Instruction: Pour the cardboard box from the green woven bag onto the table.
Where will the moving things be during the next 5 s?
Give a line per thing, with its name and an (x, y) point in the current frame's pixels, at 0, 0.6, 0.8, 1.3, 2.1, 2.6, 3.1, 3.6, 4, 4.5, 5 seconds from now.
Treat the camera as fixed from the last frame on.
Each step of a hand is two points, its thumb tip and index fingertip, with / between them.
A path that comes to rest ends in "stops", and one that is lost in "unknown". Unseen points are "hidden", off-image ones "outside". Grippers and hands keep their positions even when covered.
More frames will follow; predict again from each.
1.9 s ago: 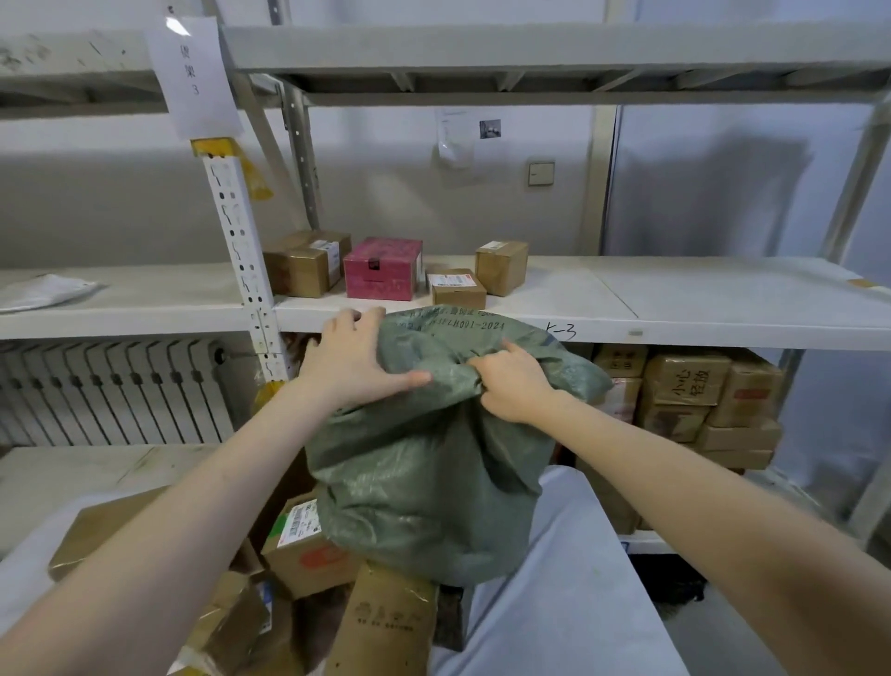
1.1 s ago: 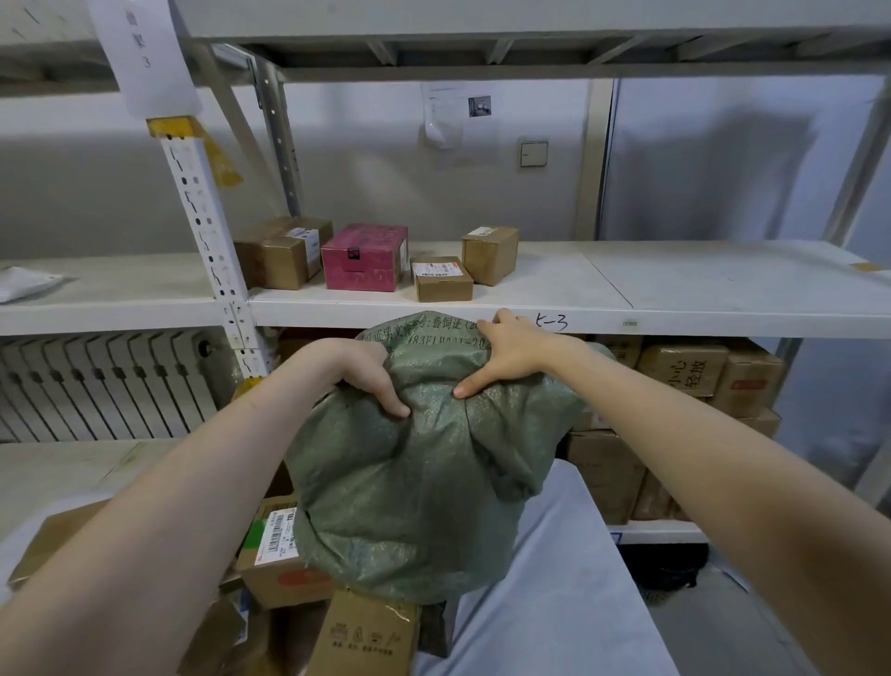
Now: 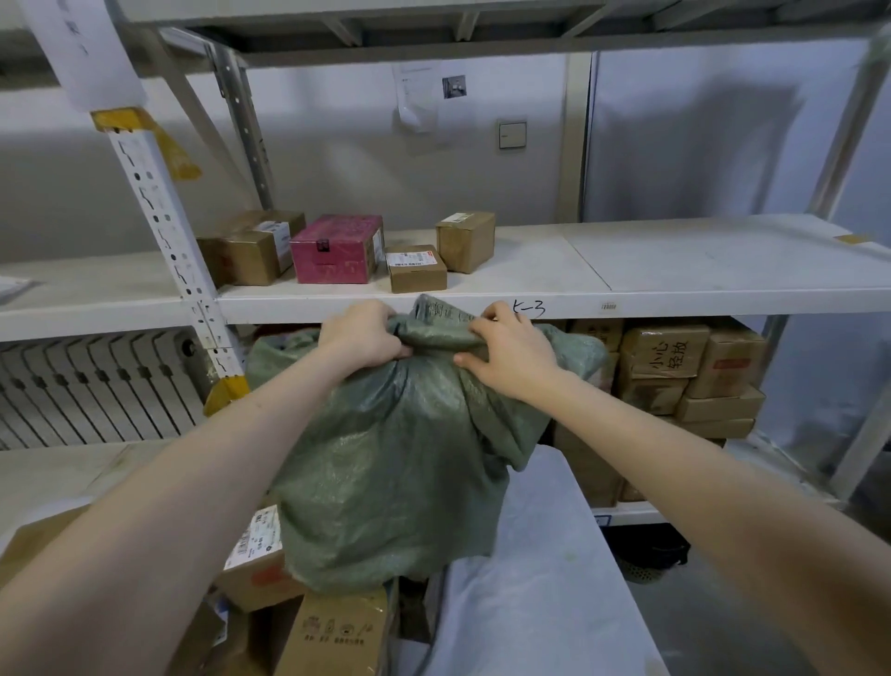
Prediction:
green woven bag: (397, 446) (385, 445) (377, 442) (378, 384) (365, 349) (336, 373) (325, 397) (255, 369) (204, 363) (213, 343) (264, 380)
left hand: (412, 348)/(402, 337) (406, 357)/(391, 339) (404, 380)/(375, 288) (371, 423)/(325, 296) (334, 302)/(328, 282) (333, 394)/(305, 314) (271, 411)/(239, 368) (155, 351)/(176, 330) (97, 370)/(107, 334) (129, 357)/(130, 315) (236, 445)/(204, 312)
right hand: (450, 355)/(465, 330) (458, 396)/(469, 379) (462, 375)/(466, 359) (409, 327)/(402, 320) (397, 373)/(421, 268) (411, 357)/(397, 345) (386, 357)/(366, 332) (355, 376)/(355, 341) (314, 319)/(298, 307) (325, 296)/(310, 284) (361, 327)/(343, 319)

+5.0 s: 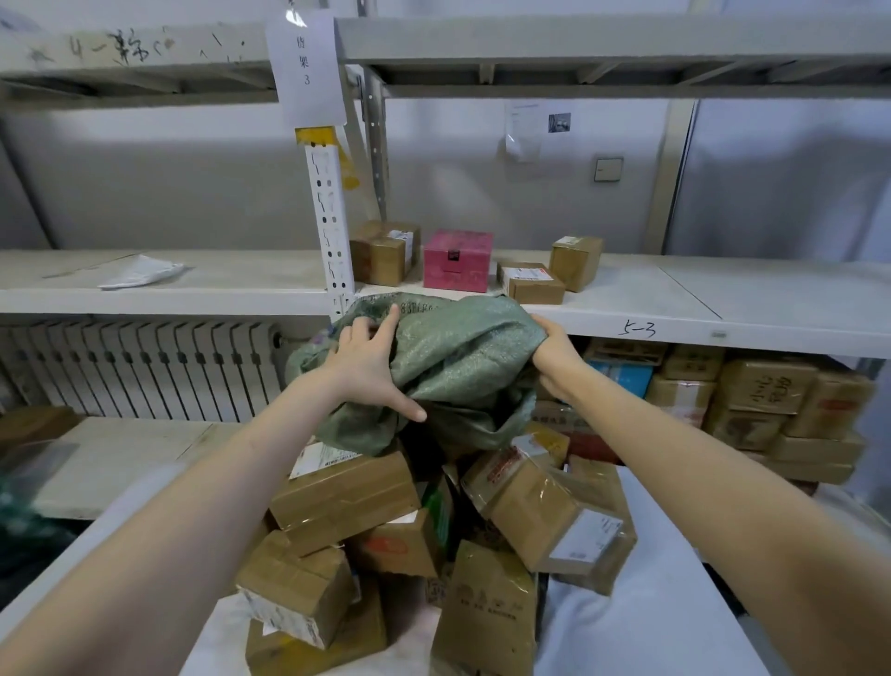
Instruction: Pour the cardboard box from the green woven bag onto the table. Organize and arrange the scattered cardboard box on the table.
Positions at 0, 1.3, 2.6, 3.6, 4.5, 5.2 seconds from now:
green woven bag: (439, 365) (464, 317) (137, 288) (165, 494) (176, 512) (156, 484)
left hand: (426, 417)/(397, 301) (481, 299)/(474, 255) (55, 274)/(44, 271) (127, 458)/(146, 459) (138, 531)/(171, 484) (153, 481)/(177, 467)
right hand: (522, 328)/(504, 320) (501, 285)/(515, 270) (137, 333)/(227, 254) (139, 444)/(168, 408) (173, 468)/(181, 469) (187, 437)/(184, 433)

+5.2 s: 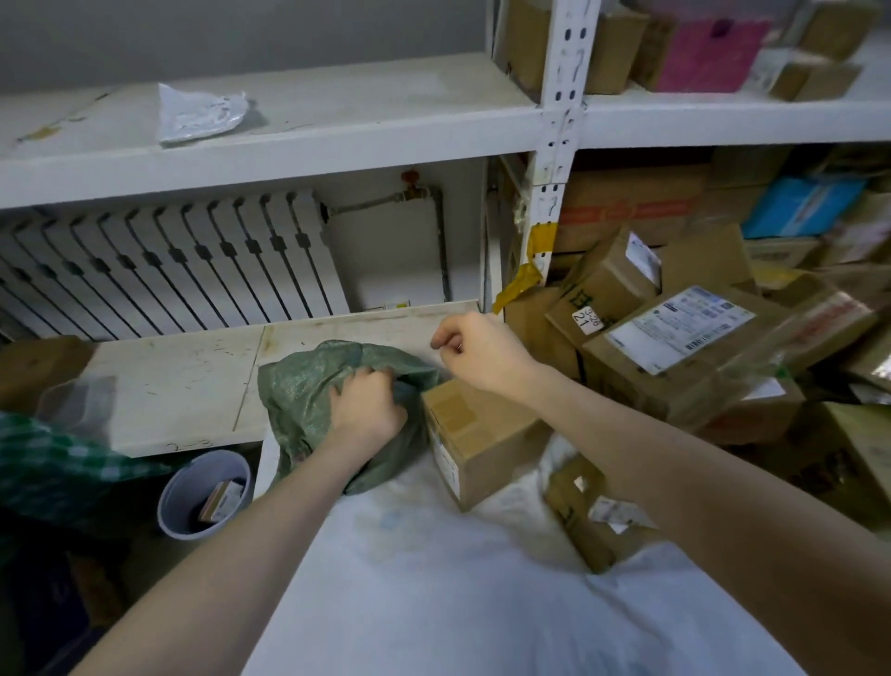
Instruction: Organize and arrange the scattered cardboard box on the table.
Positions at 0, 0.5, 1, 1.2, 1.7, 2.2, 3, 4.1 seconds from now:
flat square brown box with white label: outside outside outside outside outside outside outside (880, 328)
small box with blue-edged label and red-printed tape: (821, 318) (821, 318) (821, 318) (821, 318) (821, 318) (821, 318) (851, 312) (805, 305)
left hand: (388, 407)/(395, 385) (614, 352)/(612, 326) outside/(880, 290) outside outside outside/(887, 266) outside (861, 320)/(806, 270)
right hand: (444, 348)/(429, 344) (680, 322)/(654, 313) outside outside outside outside outside (882, 324)/outside

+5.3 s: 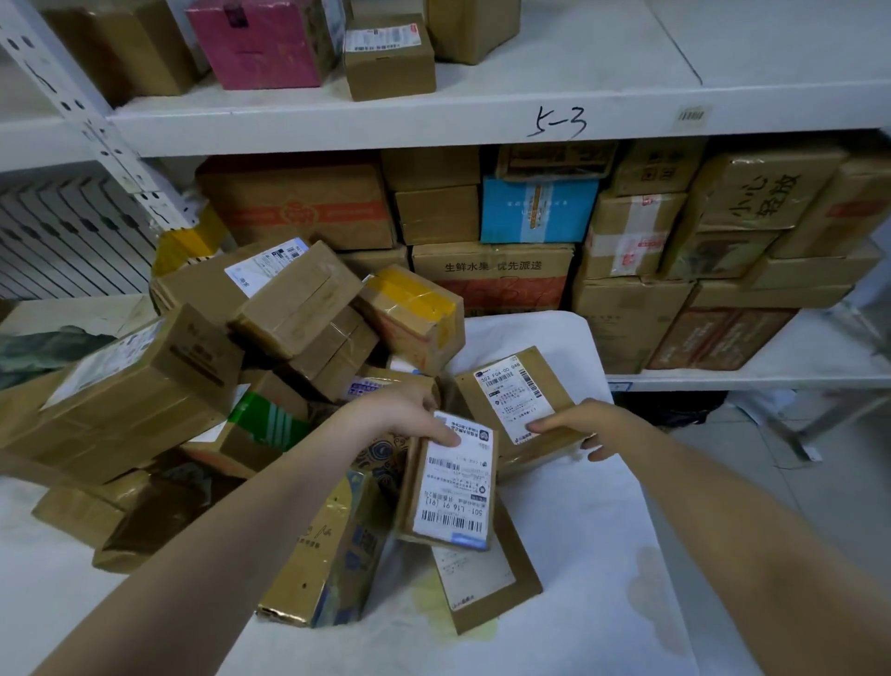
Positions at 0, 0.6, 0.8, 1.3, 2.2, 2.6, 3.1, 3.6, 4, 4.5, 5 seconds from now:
flat square brown box with white label: (518, 408) (543, 352) (551, 328) (544, 320) hidden hidden (548, 311) stops
small box with yellow tape and red-edged label: (411, 318) (402, 301) (410, 306) (433, 301) (496, 295) (490, 303) (501, 305) (517, 319) (523, 277) (564, 394) (561, 392)
left hand: (459, 434)/(440, 413) (453, 321)/(465, 281) (439, 343)/(468, 266) (466, 337)/(480, 267) (467, 263)/(459, 285) (466, 269)/(454, 298) (466, 299)/(453, 276) (489, 299)/(484, 300) (506, 299)/(495, 311) (473, 414)/(445, 389) (463, 427)/(445, 414)
right hand: (524, 428)/(561, 417) (567, 361)/(576, 370) (570, 326)/(587, 342) (575, 317)/(582, 341) (509, 316)/(544, 263) (520, 350)/(503, 279) (536, 315)/(533, 313) (554, 288)/(563, 276) (541, 295)/(529, 292) (577, 393)/(581, 400) (575, 387)/(591, 405)

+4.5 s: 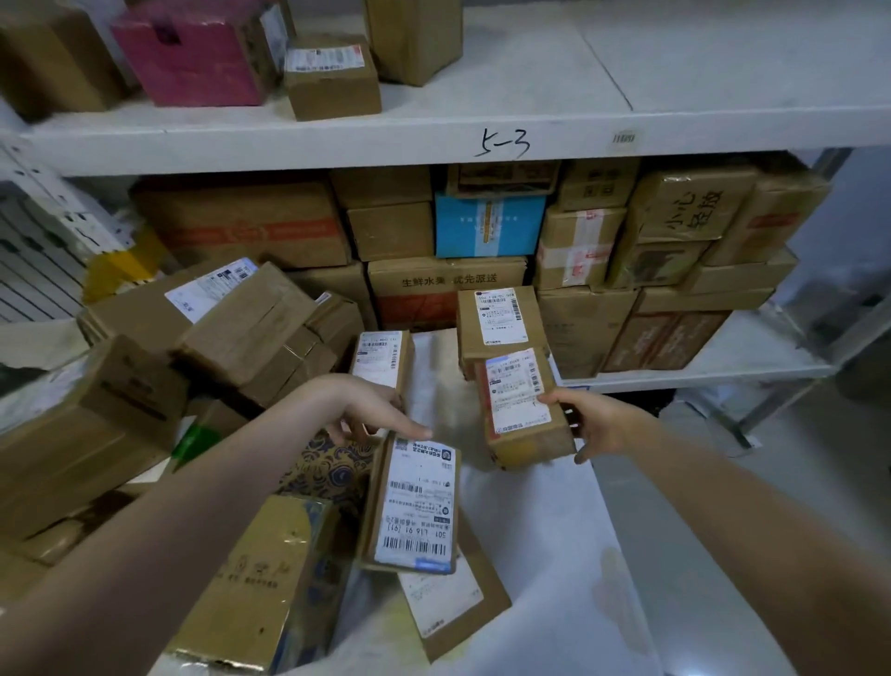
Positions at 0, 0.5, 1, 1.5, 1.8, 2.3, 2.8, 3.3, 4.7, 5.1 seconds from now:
brown box with long white label: (452, 592) (452, 592) (452, 592) (452, 592) (452, 592) (452, 592) (468, 570) (546, 520) (541, 503) (541, 503)
small box with blue-edged label and red-printed tape: (414, 505) (412, 507) (415, 500) (438, 418) (479, 358) (533, 450) (552, 438) (607, 397) outside (563, 641)
left hand: (432, 434)/(405, 408) (423, 448)/(405, 434) (401, 466)/(398, 420) (417, 419)/(393, 389) (470, 380)/(443, 366) (511, 447)/(492, 449) (511, 537)/(426, 489) (593, 516)/(523, 460) outside (544, 637)/(543, 637)
right hand: (534, 404)/(539, 410) (533, 397)/(549, 413) (429, 472)/(436, 447) (464, 412)/(459, 405) (483, 406)/(475, 387) (550, 460)/(536, 451) (572, 447)/(556, 439) (629, 404)/(610, 401) outside/(566, 651) (581, 628)/(596, 629)

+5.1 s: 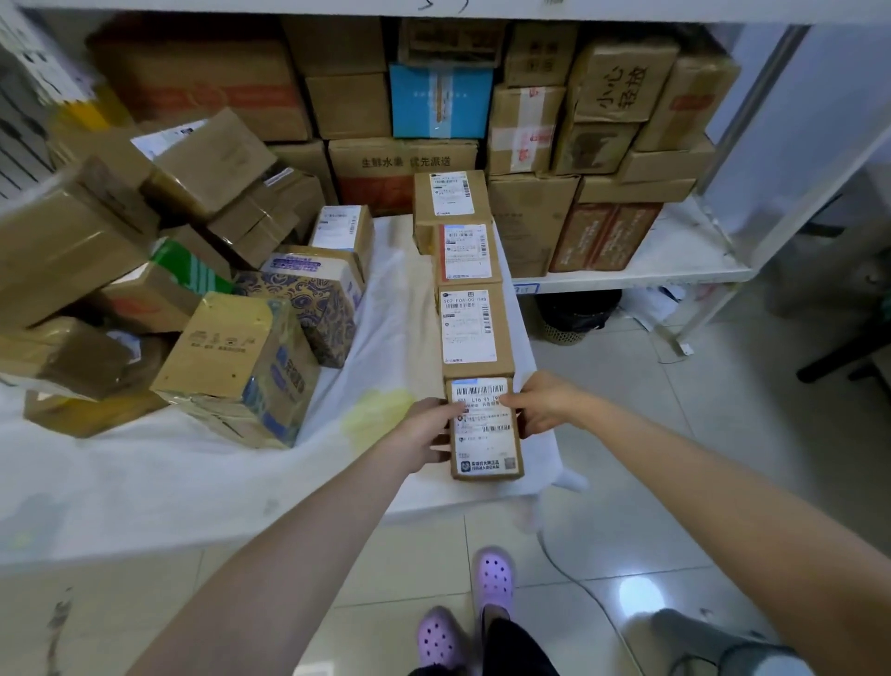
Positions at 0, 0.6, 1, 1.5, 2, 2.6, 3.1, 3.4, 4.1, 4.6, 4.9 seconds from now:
brown box with QR-code label: (212, 163) (212, 163) (212, 163) (212, 163) (210, 160) (258, 119) (286, 151) (286, 138) (378, 253) (400, 316) (399, 317)
left hand: (464, 410)/(464, 413) (450, 389)/(440, 386) (370, 327)/(371, 325) (260, 188)/(257, 179) (147, 126)/(143, 109) (181, 108)/(160, 90) (230, 158)/(238, 148) (258, 154)/(267, 162) (349, 216)/(345, 229) (345, 225)/(320, 204) (366, 242)/(319, 207)
right hand: (493, 405)/(508, 416) (502, 375)/(509, 379) (445, 335)/(441, 343) (335, 244)/(337, 228) (224, 177)/(176, 127) (255, 113)/(306, 85) (301, 138)/(335, 147) (288, 158)/(311, 162) (380, 219)/(392, 235) (380, 270)/(387, 261) (384, 249)/(384, 242)

